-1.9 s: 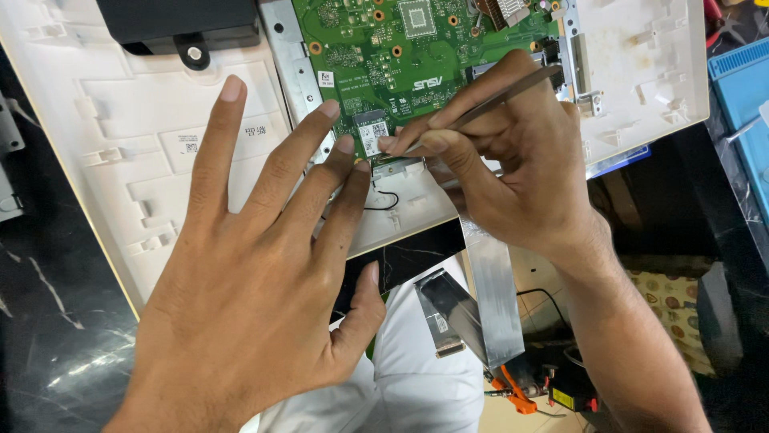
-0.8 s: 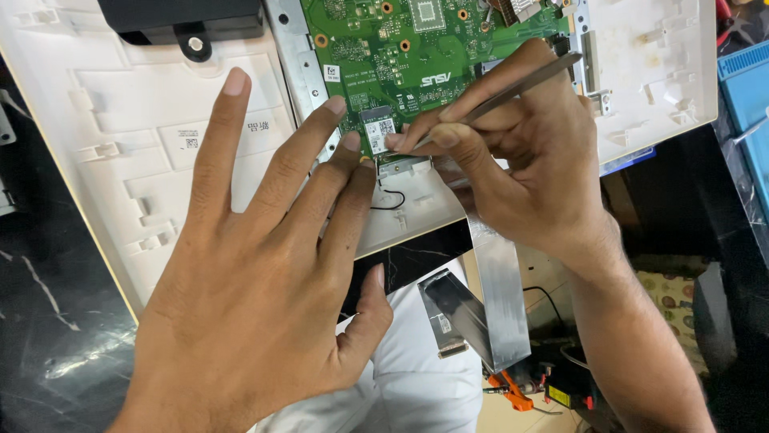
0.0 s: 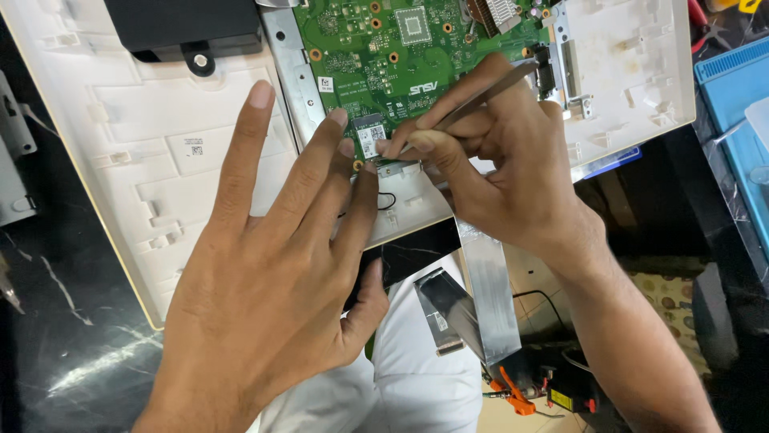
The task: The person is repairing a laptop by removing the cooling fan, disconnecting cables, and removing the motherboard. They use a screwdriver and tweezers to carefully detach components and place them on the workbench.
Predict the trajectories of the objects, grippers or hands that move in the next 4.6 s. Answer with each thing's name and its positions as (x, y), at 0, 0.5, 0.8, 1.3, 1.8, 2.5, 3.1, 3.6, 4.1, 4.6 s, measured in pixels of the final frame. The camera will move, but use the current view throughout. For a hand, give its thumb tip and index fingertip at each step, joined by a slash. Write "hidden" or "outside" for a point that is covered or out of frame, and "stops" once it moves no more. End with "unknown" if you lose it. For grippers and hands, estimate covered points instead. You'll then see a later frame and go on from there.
metal tweezers: (465, 109) (469, 109) (465, 113) (467, 107) (464, 116) (468, 112) (479, 79) (477, 83) (467, 110) (467, 115)
left hand: (393, 267)/(359, 165) (385, 261)/(360, 171) (385, 262)/(360, 173) (390, 265)/(356, 170) (376, 262)/(354, 170) (375, 260)/(356, 171) (365, 266)/(344, 190) (357, 259)/(338, 186) (353, 255)/(337, 182) (358, 254)/(342, 179)
right hand: (406, 133)/(418, 118) (410, 136)/(429, 118) (404, 138)/(424, 123) (412, 131)/(426, 118) (397, 132)/(395, 144) (412, 135)/(429, 121) (440, 100)/(449, 81) (439, 98)/(451, 76) (426, 130)/(438, 115) (416, 132)/(430, 124)

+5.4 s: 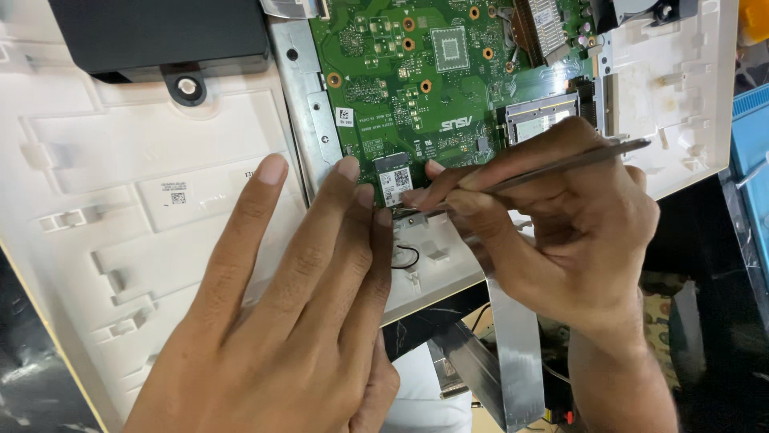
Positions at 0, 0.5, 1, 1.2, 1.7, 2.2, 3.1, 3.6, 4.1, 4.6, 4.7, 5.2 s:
metal tweezers: (526, 178) (512, 168) (511, 169) (511, 156) (509, 170) outside outside stops
left hand: (383, 329)/(370, 223) (378, 346)/(368, 237) (379, 335)/(375, 226) (383, 337)/(366, 234) (380, 337)/(378, 218) (447, 346)/(455, 229) outside outside/(767, 346) (747, 362)/outside outside outside outside
right hand: (454, 189)/(479, 184) (449, 185)/(462, 173) (438, 190)/(461, 171) (453, 181)/(469, 171) (450, 199)/(465, 176) outside outside outside (763, 271)/outside outside outside outside

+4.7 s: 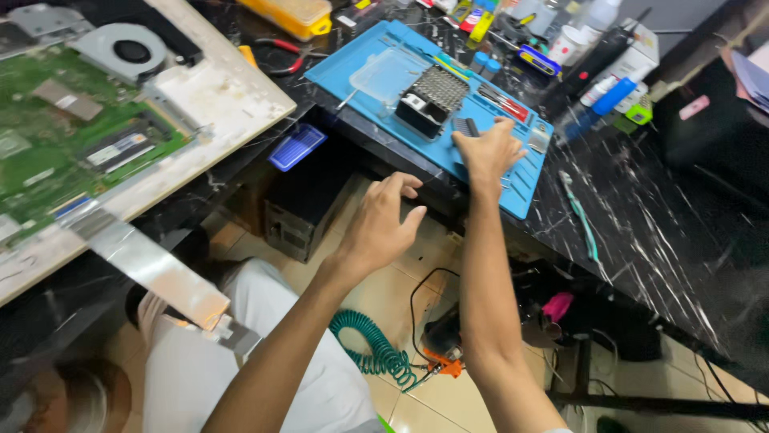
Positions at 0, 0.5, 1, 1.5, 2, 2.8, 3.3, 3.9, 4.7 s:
perforated metal shield with black strip: (466, 129) (302, 126) (67, 116) (88, 124) (82, 119) stops
left hand: (421, 209)/(419, 185) (314, 170)/(283, 82) (90, 154)/(76, 102) (133, 175)/(94, 134) (136, 180)/(90, 135) (125, 171)/(93, 141) (104, 155)/(96, 144) (103, 154)/(94, 144) (96, 147)/(87, 138)
right hand: (454, 134)/(497, 121) (308, 151)/(325, 82) (126, 141)/(100, 96) (145, 131)/(126, 115) (149, 143)/(121, 112) (143, 144)/(132, 124) (132, 134)/(123, 118) stops

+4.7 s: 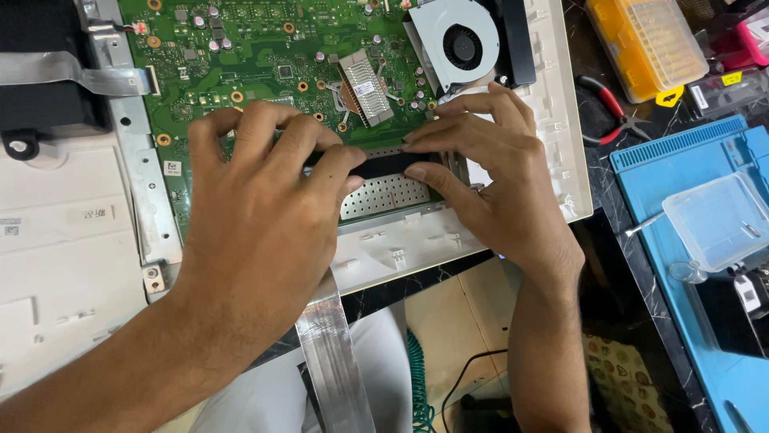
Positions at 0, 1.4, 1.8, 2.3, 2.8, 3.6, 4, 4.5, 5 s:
perforated metal shield with black strip: (386, 180) (415, 142) (416, 213) (379, 169) (382, 178) (380, 176) (387, 177) stops
left hand: (354, 169)/(353, 155) (413, 210)/(383, 108) (369, 224)/(418, 133) (378, 210)/(365, 142) (366, 219)/(366, 180) (364, 213)/(360, 187) (364, 209)/(370, 178) (362, 205)/(368, 180) (373, 203)/(375, 182)
right hand: (407, 169)/(408, 149) (455, 123)/(485, 71) (404, 164)/(436, 75) (412, 190)/(413, 143) (413, 198)/(407, 150) (411, 191)/(423, 153) (410, 215)/(426, 138) (422, 184)/(415, 135) (416, 185)/(410, 139)

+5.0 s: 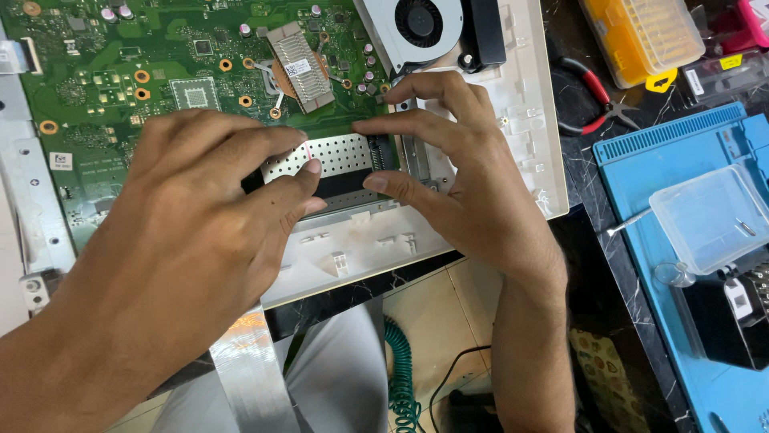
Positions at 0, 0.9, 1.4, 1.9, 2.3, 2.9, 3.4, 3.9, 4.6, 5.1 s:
left hand: (312, 201)/(312, 178) (313, 220)/(307, 176) (284, 225)/(294, 178) (311, 210)/(295, 151) (286, 215)/(311, 162) (314, 221)/(320, 138) (304, 171)/(309, 162) (334, 155)/(326, 177) outside outside
right hand: (363, 181)/(354, 128) (354, 214)/(354, 149) (351, 195)/(343, 126) (357, 193)/(353, 136) (351, 195)/(355, 151) (341, 215)/(338, 161) (342, 212)/(342, 153) (349, 206)/(343, 184) outside outside

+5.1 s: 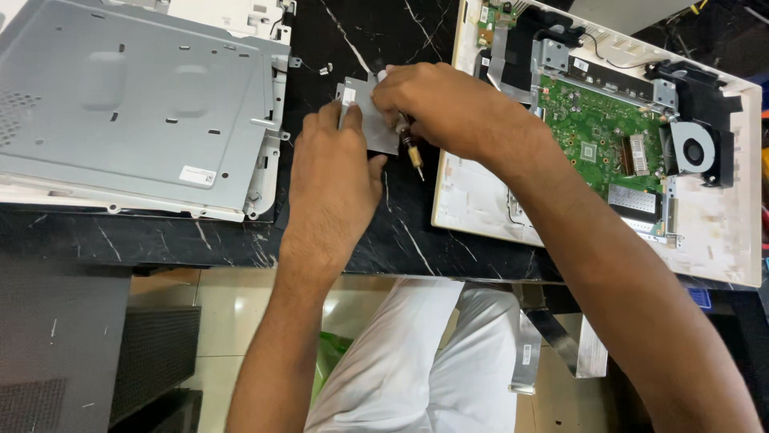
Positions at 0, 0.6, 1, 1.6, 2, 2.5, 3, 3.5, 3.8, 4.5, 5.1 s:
precision screwdriver with magnet: (401, 126) (494, 69) outside outside outside outside outside outside (660, 277) (591, 246) (621, 264)
cluster of small black screws: outside outside outside outside outside outside outside (743, 293) (581, 223) (544, 207) (552, 225)
left hand: (378, 161)/(353, 106) (411, 148)/(369, 85) (762, 220)/(738, 165) outside outside outside outside outside (630, 224)/(649, 225) (536, 179)/(526, 184) (565, 210)/(562, 195)
right hand: (431, 128)/(407, 127) (483, 97)/(473, 47) (716, 263)/(712, 213) outside outside outside outside outside/(764, 327) (641, 269)/(603, 243) (606, 253)/(574, 226) (612, 268)/(581, 240)

